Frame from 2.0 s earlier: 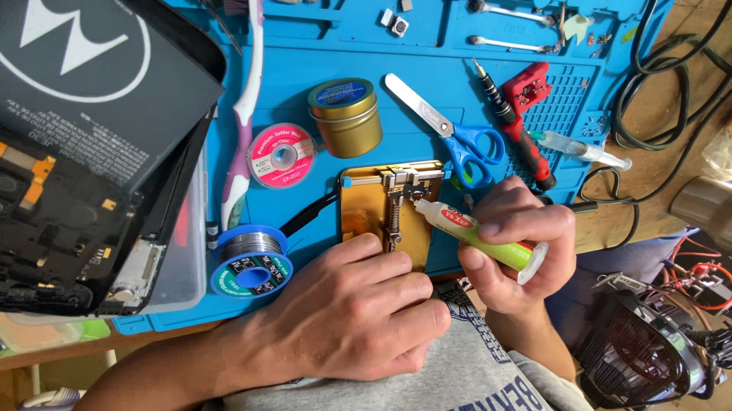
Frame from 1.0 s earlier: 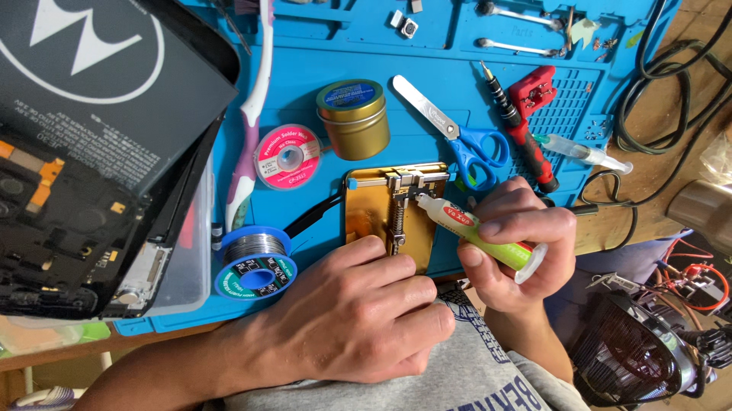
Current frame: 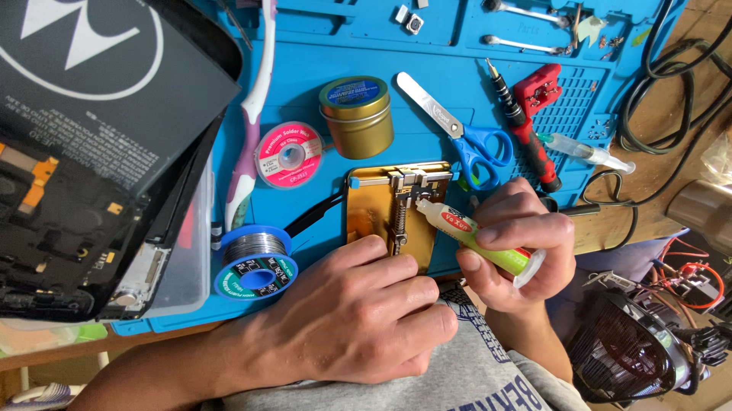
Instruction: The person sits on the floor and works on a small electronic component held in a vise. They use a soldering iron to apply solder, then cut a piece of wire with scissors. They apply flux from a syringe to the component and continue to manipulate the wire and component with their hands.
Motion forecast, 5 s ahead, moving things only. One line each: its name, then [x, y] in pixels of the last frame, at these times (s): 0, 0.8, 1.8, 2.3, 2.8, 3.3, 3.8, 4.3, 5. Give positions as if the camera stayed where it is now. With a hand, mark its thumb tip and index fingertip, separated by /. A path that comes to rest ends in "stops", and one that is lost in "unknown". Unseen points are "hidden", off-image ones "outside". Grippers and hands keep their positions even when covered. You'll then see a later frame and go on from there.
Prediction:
flux syringe with green and red label: [480, 239] [482, 233] [483, 235] [488, 237] [482, 242] [501, 302] [451, 349] [447, 341] [453, 343]
left hand: [430, 307]/[422, 324] [431, 307]/[420, 324] [430, 306]/[419, 323] [433, 307]/[421, 321] [431, 306]/[418, 324] [448, 322]/[451, 332] [432, 366]/[432, 364] [439, 355]/[433, 354] [443, 358]/[438, 359]
right hand: [465, 252]/[495, 238] [469, 248]/[500, 234] [469, 249]/[499, 239] [472, 253]/[503, 244] [467, 258]/[479, 254] [512, 329]/[543, 297] [537, 398]/[482, 286] outside [512, 63]/outside

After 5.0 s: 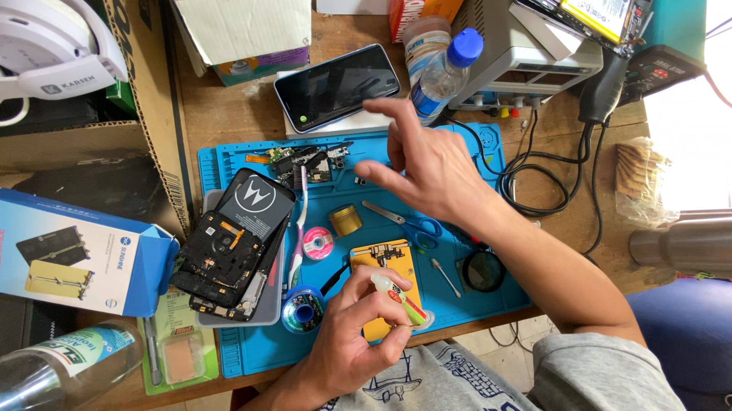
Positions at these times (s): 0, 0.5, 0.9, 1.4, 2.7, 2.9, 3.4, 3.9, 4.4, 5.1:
flux syringe with green and red label: [401, 300] [382, 286] [409, 222] [326, 147] [217, 115] [217, 115] [217, 115] [217, 115] hidden hidden
tiny metal electronic component: hidden [395, 312] [384, 325] [404, 339] [400, 349] [406, 324] [436, 292] [418, 319] [419, 323] [425, 316]
left hand: [409, 326]/[404, 324] [390, 311]/[389, 309] [377, 321]/[380, 325] [400, 334]/[397, 339] [400, 340]/[396, 348] [404, 315]/[403, 322] [434, 290]/[431, 291] [416, 316]/[406, 320] [416, 322]/[410, 323] [420, 310]/[420, 317]
right hand: [358, 168]/[371, 108] [403, 283]/[393, 286] [418, 238]/[411, 235] [322, 161]/[322, 138] [314, 191]/[319, 163] [432, 221]/[444, 200] [490, 270]/[493, 257] [441, 321]/[430, 302] [430, 310]/[440, 312] [444, 305]/[453, 308]

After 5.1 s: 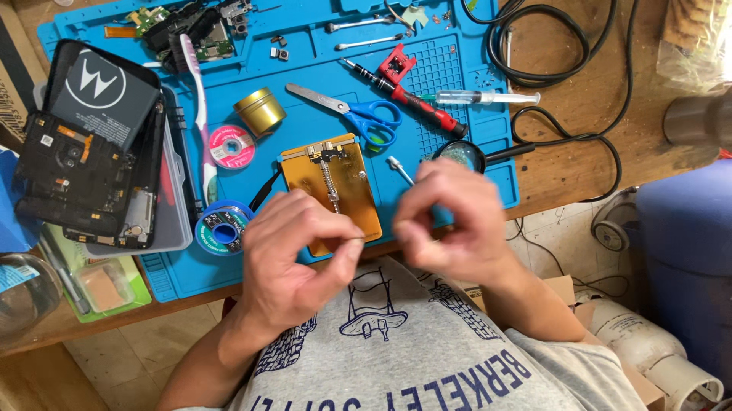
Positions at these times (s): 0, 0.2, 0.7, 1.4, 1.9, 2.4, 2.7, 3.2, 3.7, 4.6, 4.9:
black tweezers: [264, 191] [264, 191] [264, 191] [269, 182] [274, 175] [454, 157] [422, 207] [400, 218] [400, 215] [361, 224] [350, 233]
tiny metal electronic component: [363, 239] [320, 236] [237, 237] [259, 218] [239, 208] [291, 221] [307, 260] [325, 250] [345, 244] [327, 229] [327, 229]
left hand: [356, 232]/[357, 241] [313, 226]/[311, 234] [230, 228]/[217, 234] [243, 218]/[243, 229] [227, 212]/[225, 219] [279, 207]/[276, 225] [299, 264]/[292, 262] [318, 260]/[308, 251] [340, 255]/[329, 250] [323, 239]/[310, 234] [323, 235]/[309, 231]
right hand: [392, 223]/[404, 226] [455, 169]/[462, 174] [294, 206]/[293, 195] [253, 185]/[273, 189] [303, 137]/[314, 147] [437, 168]/[457, 154] [419, 219]/[443, 162] [398, 233]/[433, 219] [352, 243]/[358, 231] [356, 233]/[342, 225] [353, 243]/[351, 231]

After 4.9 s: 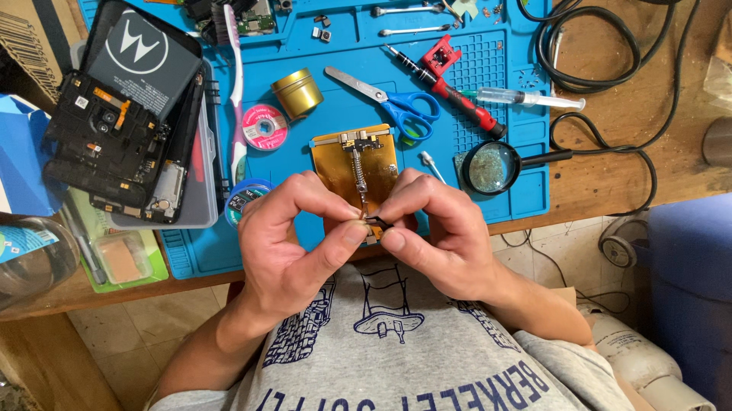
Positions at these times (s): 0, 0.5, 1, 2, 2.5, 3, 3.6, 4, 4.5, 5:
left hand: [360, 224]/[345, 218] [362, 224]/[348, 220] [365, 227]/[352, 228] [363, 232]/[352, 222] [368, 219]/[355, 220] [361, 221]/[351, 214] [360, 214]/[351, 213] [355, 216]/[349, 213] stops
right hand: [390, 235]/[386, 222] [383, 234]/[390, 227] [380, 233]/[388, 232] [381, 232]/[391, 229] [382, 231]/[391, 227] [382, 229]/[392, 226] [377, 230]/[389, 226] stops

